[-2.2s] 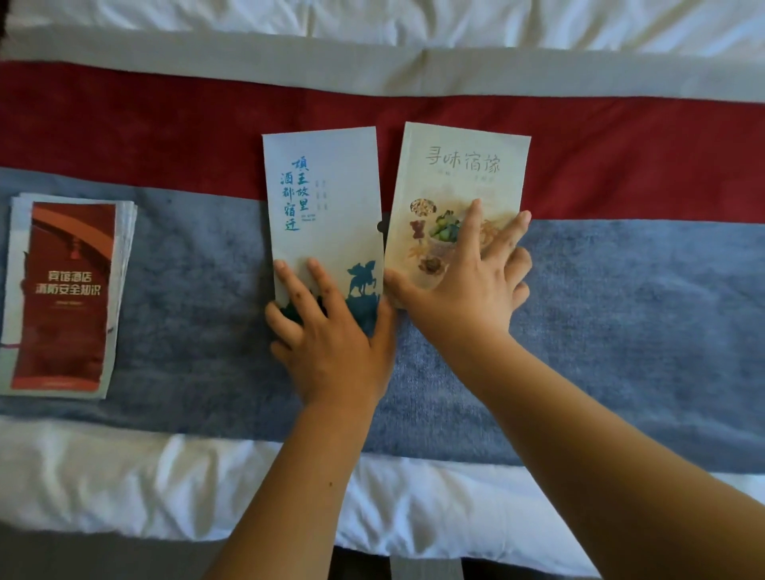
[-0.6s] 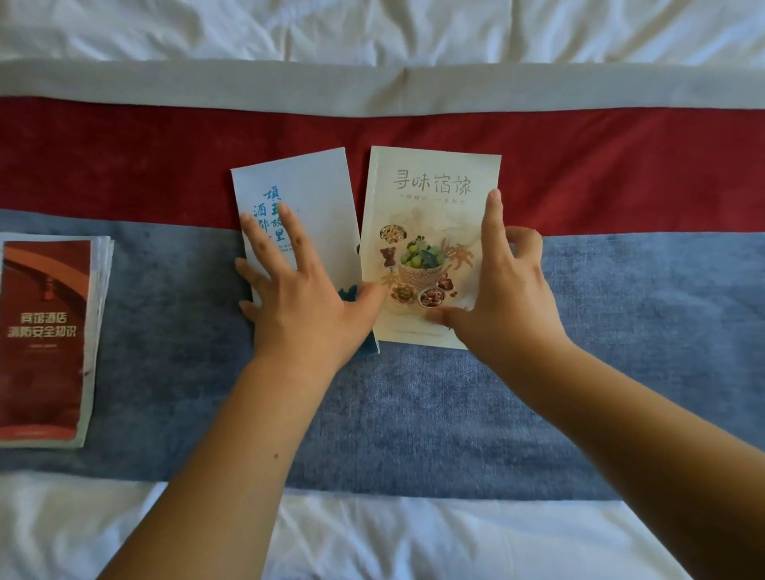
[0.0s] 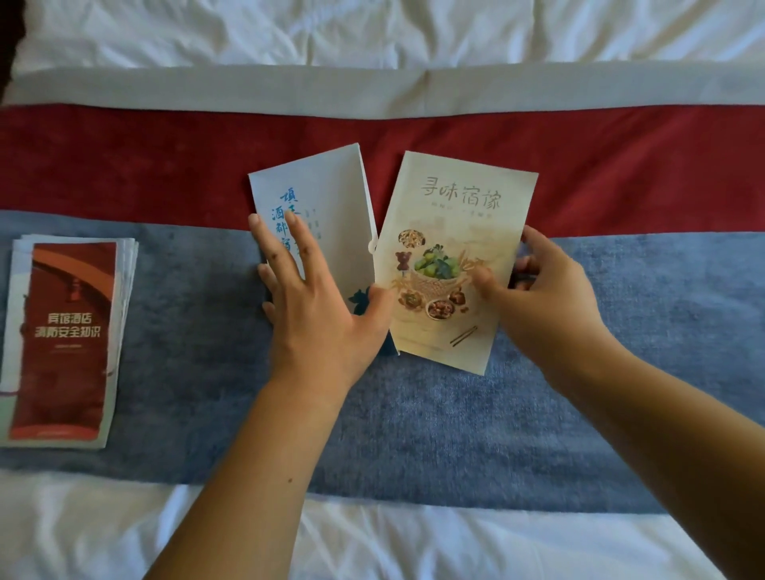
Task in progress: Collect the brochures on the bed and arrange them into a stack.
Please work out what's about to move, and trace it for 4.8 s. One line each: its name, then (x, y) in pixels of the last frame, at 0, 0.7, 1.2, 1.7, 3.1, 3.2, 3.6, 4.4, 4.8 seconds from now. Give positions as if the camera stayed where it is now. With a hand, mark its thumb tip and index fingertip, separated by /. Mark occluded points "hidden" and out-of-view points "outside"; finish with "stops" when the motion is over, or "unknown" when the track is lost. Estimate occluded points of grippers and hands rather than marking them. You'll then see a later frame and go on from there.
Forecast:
white and blue booklet: (325, 257) (332, 266) (329, 266) (294, 263) (74, 331) (79, 330) (53, 334) (94, 345) outside
cream booklet with food illustration: (449, 261) (421, 267) (391, 253) (351, 242) (119, 274) (124, 270) (100, 263) (137, 296) (21, 175)
stack of leaflets with red cover: (66, 341) (66, 341) (66, 341) (66, 341) hidden hidden (93, 443) (83, 403) (77, 378)
left hand: (384, 283)/(291, 214) (390, 301)/(333, 240) (381, 304)/(318, 240) (327, 295)/(280, 241) (108, 416)/(68, 357) (112, 412)/(69, 350) (42, 353)/outside (91, 353)/(58, 333) outside
right hand: (473, 267)/(500, 221) (451, 272)/(475, 214) (382, 265)/(405, 205) (360, 283)/(351, 214) (90, 367)/(49, 292) (101, 365)/(54, 291) (85, 344)/(85, 268) (109, 349)/(118, 288) outside/(12, 180)

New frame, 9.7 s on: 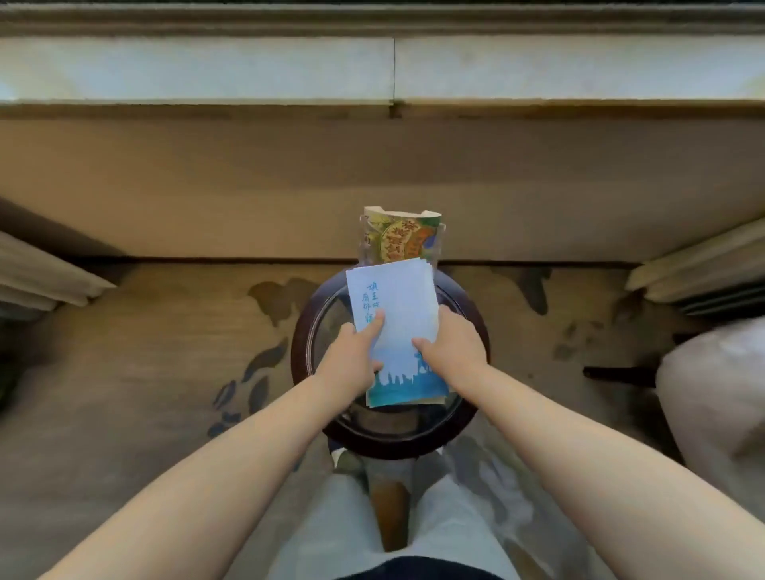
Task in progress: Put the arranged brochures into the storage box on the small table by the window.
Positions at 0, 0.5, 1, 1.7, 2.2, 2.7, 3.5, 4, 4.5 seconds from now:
white and blue booklet: (396, 331) (392, 380) (390, 380) (386, 380) (384, 388) (389, 304) (408, 247) (399, 264) (397, 265)
cream booklet with food illustration: hidden hidden hidden (416, 366) (422, 334) (430, 291) hidden hidden hidden
stack of leaflets with red cover: (414, 431) (393, 432) hidden hidden (392, 380) stops
left hand: (382, 359)/(380, 303) (373, 392)/(379, 352) (379, 396)/(376, 362) (385, 381)/(367, 367) (364, 363)/(358, 369) (383, 291)/(348, 245) (393, 222)/(399, 221) (382, 251)/(396, 238) (379, 257)/(394, 226)
right hand: (412, 336)/(429, 321) (402, 380)/(416, 370) (409, 396)/(418, 378) (413, 371)/(415, 372) (415, 372)/(413, 364) (420, 294)/(424, 277) (444, 254)/(429, 221) (430, 267)/(415, 239) (420, 272)/(411, 227)

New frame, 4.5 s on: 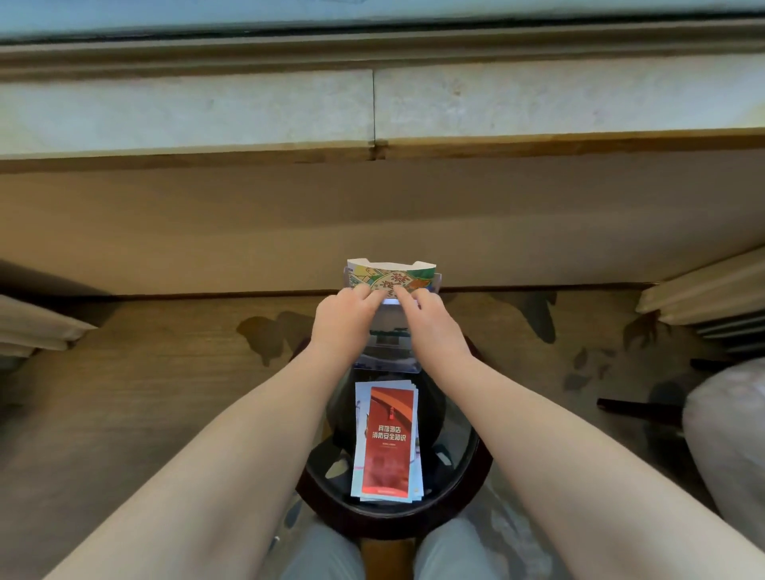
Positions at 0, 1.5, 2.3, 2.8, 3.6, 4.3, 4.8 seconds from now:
white and blue booklet: (388, 316) (385, 302) stops
stack of leaflets with red cover: (388, 440) (388, 440) (390, 444) (392, 448) (390, 436) (404, 348) (402, 349)
left hand: (364, 316)/(381, 280) (362, 385)/(368, 331) (379, 436)/(352, 420) (383, 430)/(357, 389) (372, 412)/(380, 406) (379, 334)/(389, 326) (396, 349)/(394, 323)
right hand: (414, 331)/(401, 281) (408, 386)/(409, 326) (398, 428)/(417, 402) (408, 428)/(408, 406) (410, 428)/(402, 413) (430, 352)/(417, 330) (398, 362)/(402, 330)

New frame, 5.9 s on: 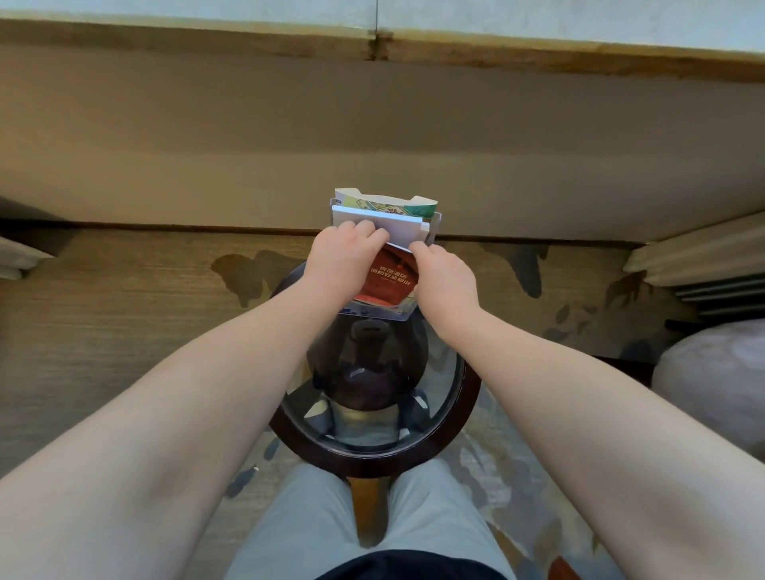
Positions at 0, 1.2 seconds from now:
left hand: (366, 257)/(376, 234) (381, 308)/(385, 241)
right hand: (397, 280)/(409, 252) (397, 315)/(402, 249)

